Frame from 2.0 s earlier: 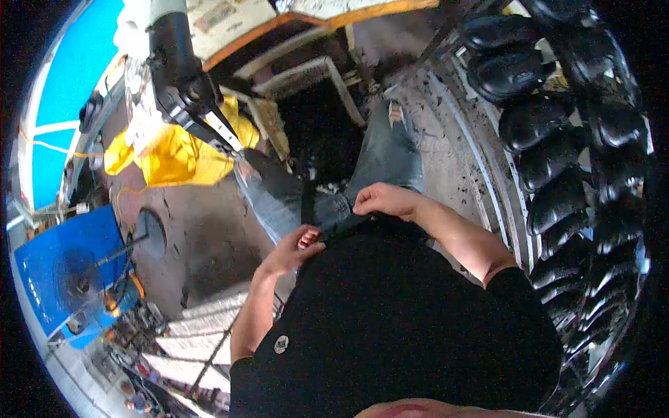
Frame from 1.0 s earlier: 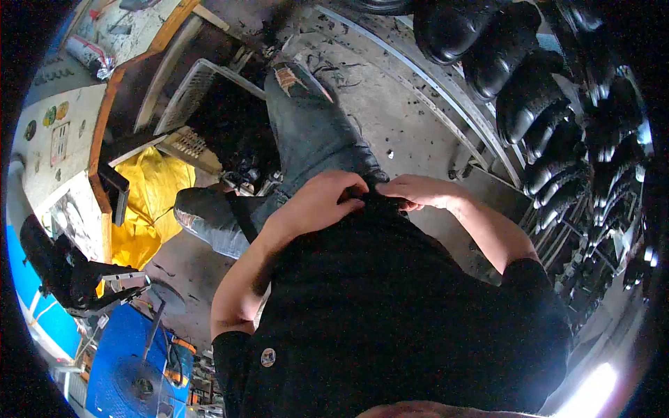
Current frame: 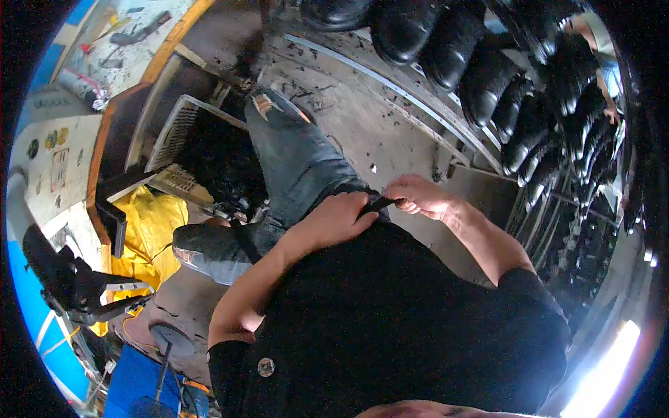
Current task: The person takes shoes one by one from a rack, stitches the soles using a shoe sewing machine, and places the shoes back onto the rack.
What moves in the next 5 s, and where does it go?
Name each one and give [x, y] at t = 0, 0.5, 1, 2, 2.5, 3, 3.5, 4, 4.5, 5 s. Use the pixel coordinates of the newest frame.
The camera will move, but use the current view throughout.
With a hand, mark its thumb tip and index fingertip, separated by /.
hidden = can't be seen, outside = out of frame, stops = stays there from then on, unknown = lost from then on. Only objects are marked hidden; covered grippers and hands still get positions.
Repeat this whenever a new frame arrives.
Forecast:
black leather shoe: hidden hidden hidden hidden hidden outside [224, 177] [220, 167] [188, 207] [173, 240]
left hand: [376, 216]/[362, 207] [224, 257]/[225, 249] [293, 330]/[295, 327] [226, 263]/[217, 252] [212, 253]/[209, 246] [208, 252]/[192, 231] [187, 279]/[147, 251] [185, 277]/[132, 254] [169, 306]/[139, 278] [171, 311]/[142, 295]
right hand: [388, 193]/[395, 201] [348, 179]/[349, 162] unknown

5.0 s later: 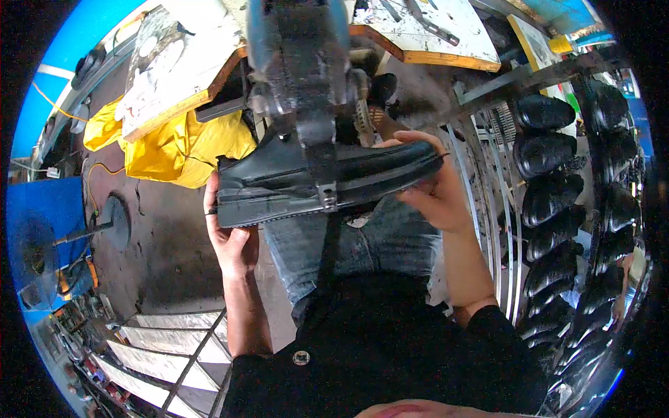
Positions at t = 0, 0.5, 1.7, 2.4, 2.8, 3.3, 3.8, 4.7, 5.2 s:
black leather shoe: [326, 180] [308, 184] [357, 180] [410, 148] [386, 160] [303, 183] [333, 178] [326, 192] [339, 187]
left hand: [246, 230]/[213, 177] [253, 235]/[204, 188] [329, 222]/[316, 170] [299, 212]/[289, 180] [266, 218]/[272, 192] [213, 242]/[161, 219] [330, 228]/[310, 154] [326, 233]/[281, 180] [341, 228]/[301, 175]
right hand: [396, 197]/[403, 130] [357, 205]/[360, 145] [400, 210]/[399, 144] [480, 180]/[507, 96] [452, 206]/[471, 104] [363, 218]/[380, 131] [357, 229]/[351, 139] [367, 235]/[358, 182] [382, 225]/[377, 169]

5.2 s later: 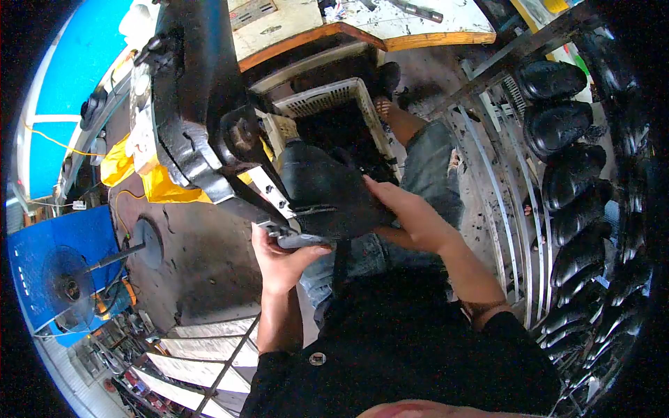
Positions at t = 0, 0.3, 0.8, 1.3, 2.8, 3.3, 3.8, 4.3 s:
black leather shoe: [332, 196] [340, 195] [340, 191] [338, 196] [464, 234] [467, 237] hidden hidden
left hand: [329, 241]/[282, 195] [337, 253]/[278, 181] [333, 244]/[281, 189] [329, 246]/[285, 195] [384, 282]/[368, 249] [378, 284]/[354, 224] [396, 250]/[407, 224] [369, 248]/[377, 228]
right hand: [382, 229]/[364, 175] [388, 224]/[373, 171] [397, 220]/[378, 165] [393, 223]/[376, 171] [592, 195]/[551, 122] [593, 228]/[559, 164] unknown

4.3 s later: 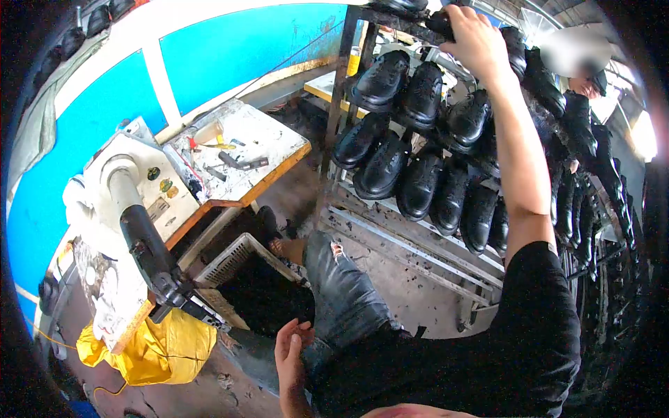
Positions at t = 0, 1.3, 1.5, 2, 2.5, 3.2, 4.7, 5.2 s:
black leather shoe: [447, 23] [277, 294] [285, 280] [271, 273] [231, 318] [233, 318] [270, 274] [248, 302]
left hand: [297, 335]/[296, 322] [264, 338]/[215, 314] [271, 333]/[219, 303] [250, 341]/[231, 322] [210, 369]/[182, 345] [237, 340]/[186, 315] [231, 351]/[228, 333] [217, 373]/[219, 355]
right hand: [449, 40]/[457, 16] [336, 257]/[330, 241] [349, 235]/[344, 220] [329, 256]/[317, 197] [289, 298]/[271, 252] [254, 326]/[230, 296] [324, 256]/[287, 211] [280, 304]/[243, 255]

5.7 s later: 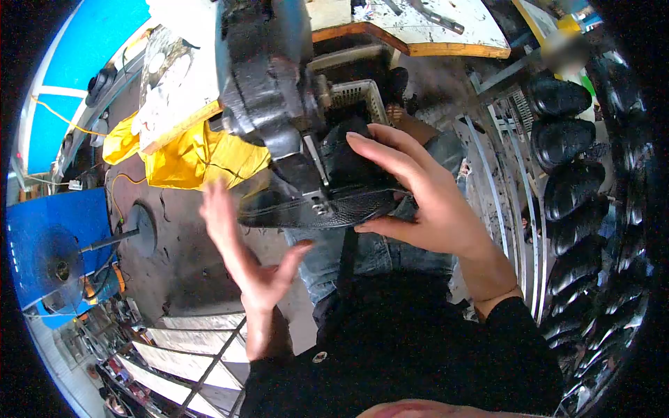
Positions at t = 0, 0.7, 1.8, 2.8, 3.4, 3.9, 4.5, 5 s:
black leather shoe: [334, 186] [342, 188] [363, 185] [371, 175] [364, 178] [309, 193] [465, 134] hidden
left hand: [310, 241]/[221, 193] [345, 240]/[300, 181] [351, 231]/[311, 183] [297, 236]/[283, 192] [269, 238]/[262, 201] [228, 238]/[237, 207] [343, 198]/[332, 171] [391, 228]/[392, 200]
right hand: [367, 228]/[358, 138] [366, 239]/[376, 157] [407, 222]/[402, 164] [450, 203]/[465, 122] [434, 212]/[445, 128] [369, 208]/[376, 146] [473, 187]/[497, 142] unknown

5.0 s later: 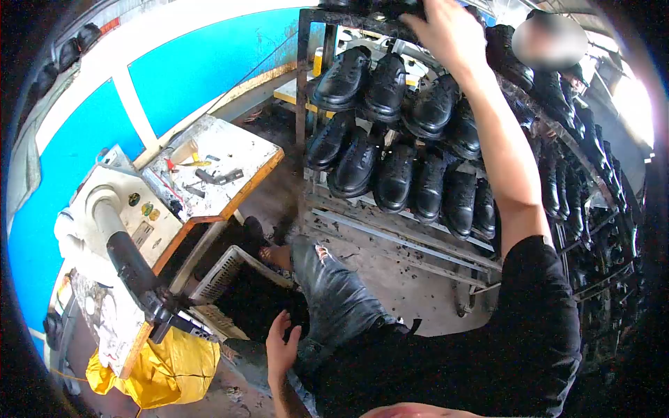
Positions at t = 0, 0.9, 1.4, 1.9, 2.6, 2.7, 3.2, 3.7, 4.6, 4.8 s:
black leather shoe: hidden [386, 171] [290, 290] [304, 295] [266, 292] [266, 290] [241, 305] [229, 327] [230, 334] [217, 333]
left hand: [297, 329]/[284, 314] [300, 329]/[286, 312] [271, 337]/[248, 324] [275, 338]/[247, 322] [251, 329]/[205, 322] [255, 334]/[211, 330] [233, 359]/[200, 354] [219, 381]/[198, 372] [222, 380]/[207, 372] [224, 369]/[187, 374]
right hand: [419, 16]/outside [400, 242]/[405, 226] [332, 264]/[321, 245] [349, 277]/[343, 263] [321, 237]/[313, 226] [314, 236]/[308, 220] [280, 272]/[266, 233] [261, 307]/[238, 270] [243, 329]/[214, 300] [240, 334]/[212, 306]

